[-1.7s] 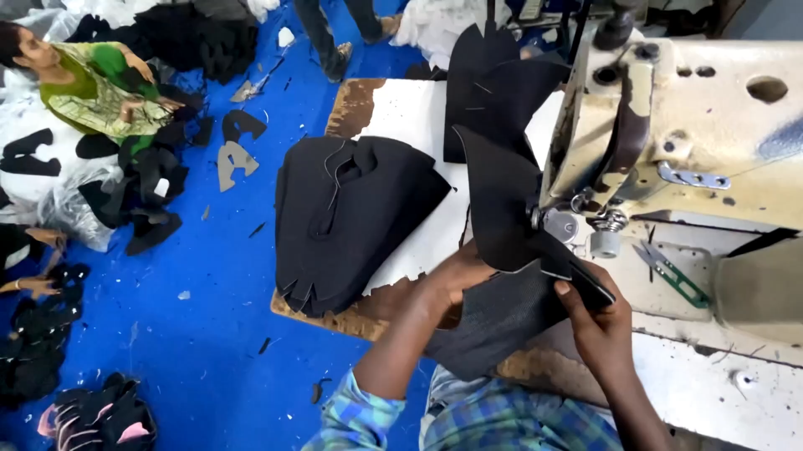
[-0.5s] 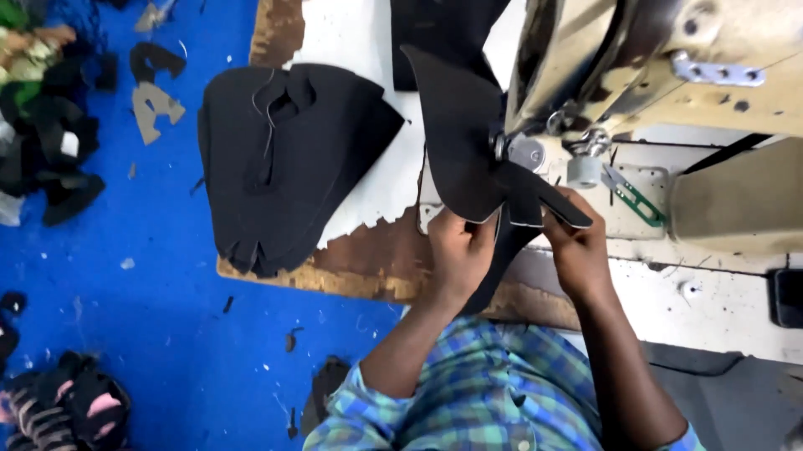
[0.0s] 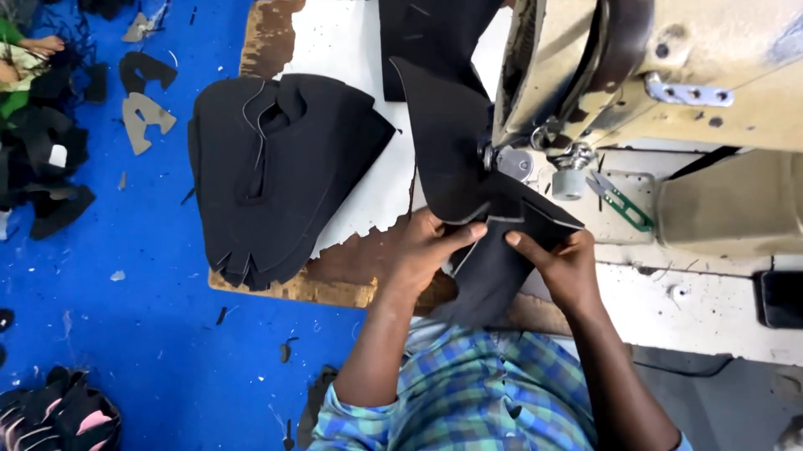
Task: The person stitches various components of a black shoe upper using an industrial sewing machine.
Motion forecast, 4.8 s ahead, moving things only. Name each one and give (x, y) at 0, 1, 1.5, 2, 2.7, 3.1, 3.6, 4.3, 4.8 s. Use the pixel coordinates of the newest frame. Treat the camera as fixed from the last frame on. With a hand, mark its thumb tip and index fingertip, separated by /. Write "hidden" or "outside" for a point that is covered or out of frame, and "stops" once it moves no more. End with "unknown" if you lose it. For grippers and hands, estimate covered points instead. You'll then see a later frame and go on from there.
black fabric shoe upper: (477, 200) (454, 220) (467, 223) (466, 244) (465, 235) (469, 224) (438, 261) (435, 225) (449, 228)
left hand: (481, 230)/(480, 211) (437, 224)/(451, 220) (445, 155)/(450, 139) (405, 162)/(406, 140) (358, 106)/(378, 99) (407, 143)/(429, 144) (388, 161)/(387, 165) (441, 117)/(440, 108) (434, 204)/(413, 162)
right hand: (511, 239)/(515, 220) (486, 222)/(488, 222) (486, 205)/(478, 196) (483, 218)/(475, 207) (496, 204)/(481, 198) (494, 203)/(483, 193) (494, 213)/(484, 204) (491, 203)/(480, 199) (497, 204)/(484, 200)

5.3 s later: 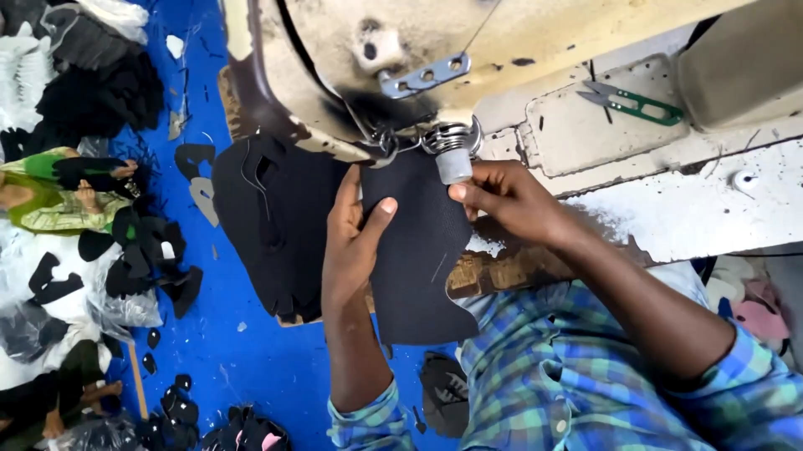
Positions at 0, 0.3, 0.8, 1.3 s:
black fabric shoe upper: (414, 219) (413, 212) (402, 200) (397, 195)
left hand: (390, 203)/(367, 163) (391, 198)/(370, 156) (381, 179)/(364, 151) (393, 195)/(357, 172)
right hand: (454, 194)/(466, 210) (452, 198)/(459, 213) (449, 186)/(447, 195) (446, 189)/(450, 203)

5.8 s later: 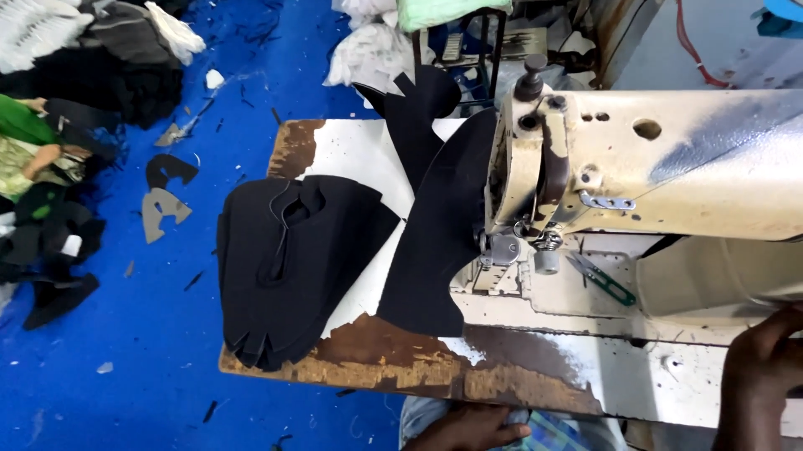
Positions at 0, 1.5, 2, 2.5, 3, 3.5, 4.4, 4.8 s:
black fabric shoe upper: (299, 263) (299, 263) (271, 251) (282, 263) (421, 352) (441, 368) (444, 364) (456, 362)
left hand: (526, 434)/(522, 400) (282, 315)/(267, 302) (287, 331)/(259, 303) (258, 338)/(258, 331) (488, 370)/(491, 354) (403, 373)/(400, 355) (427, 368)/(427, 361) (440, 370)/(439, 366)

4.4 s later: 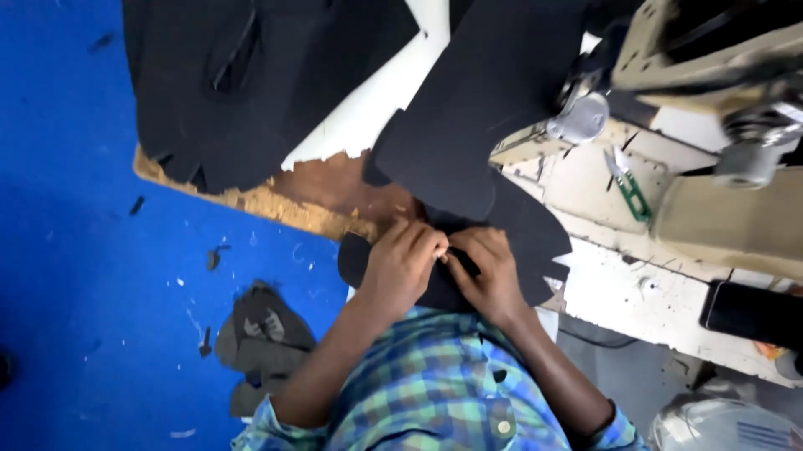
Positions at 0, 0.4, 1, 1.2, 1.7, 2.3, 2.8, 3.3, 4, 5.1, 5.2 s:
black fabric shoe upper: (458, 251) (472, 252) (452, 277) (459, 299) (475, 325) (499, 325) (486, 329) (495, 333) (310, 219) (486, 255) (491, 264)
left hand: (437, 251)/(440, 244) (456, 260)/(457, 255) (465, 270)/(472, 241) (479, 301)/(477, 288) (474, 349)/(463, 320) (465, 337)/(449, 322) (451, 336)/(442, 329) (444, 329)/(444, 328) (267, 300)/(260, 297) (455, 282)/(456, 264) (453, 289)/(452, 279)
right hand: (446, 258)/(450, 242) (469, 257)/(470, 251) (493, 304)/(496, 291) (495, 308)/(498, 294) (479, 351)/(488, 337) (477, 343)/(486, 328) (470, 339)/(474, 327) (477, 318)/(484, 304) (475, 293)/(459, 240) (468, 284)/(474, 274) (472, 294)/(479, 284)

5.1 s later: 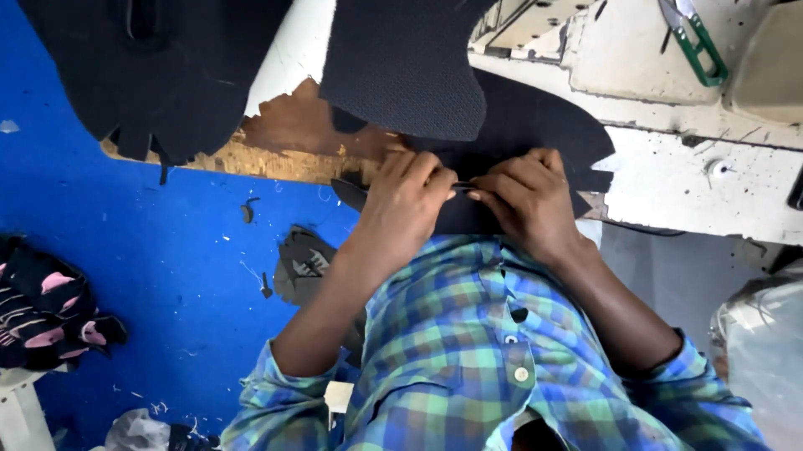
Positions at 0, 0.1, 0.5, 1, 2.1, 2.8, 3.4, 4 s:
black fabric shoe upper: (483, 157) (489, 166) (494, 170) (472, 168) (449, 210) (452, 219) (447, 223) (465, 214)
left hand: (456, 196)/(453, 176) (455, 205)/(452, 194) (459, 235)/(464, 212) (454, 246)/(456, 224) (458, 276)/(453, 259) (452, 268)/(442, 258) (453, 254)/(432, 250) (466, 248)/(447, 239)
right hand: (476, 195)/(479, 183) (480, 205)/(485, 193) (497, 233)/(495, 218) (486, 234)/(484, 220) (480, 251)/(486, 251) (474, 270)/(475, 250) (476, 263)/(482, 245) (476, 255)/(482, 238)

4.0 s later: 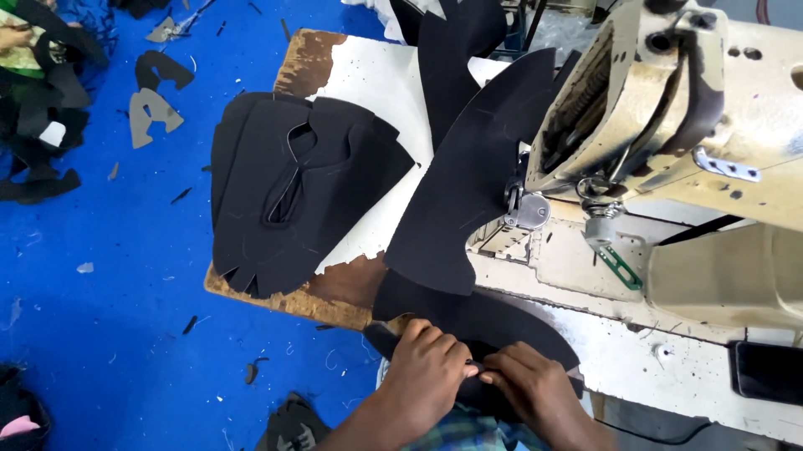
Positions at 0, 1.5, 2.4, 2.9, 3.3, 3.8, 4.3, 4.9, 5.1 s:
black fabric shoe upper: (474, 345) (471, 256) (483, 255) (491, 269) (487, 264) (473, 258) (471, 254) (479, 245) (475, 243)
left hand: (476, 371)/(461, 365) (478, 267)/(465, 234) (483, 251)/(471, 216) (484, 253)/(466, 223) (487, 238)/(464, 194) (475, 261)/(471, 242) (478, 259)/(474, 245) (478, 253)/(469, 241) (477, 251)/(468, 237)
right hand: (483, 379)/(487, 366) (501, 242)/(493, 255) (511, 230)/(506, 247) (521, 233)/(511, 243) (511, 236)/(505, 255) (512, 268)/(507, 253) (508, 267)/(502, 256) (509, 265)/(507, 274) (508, 262)/(506, 276)

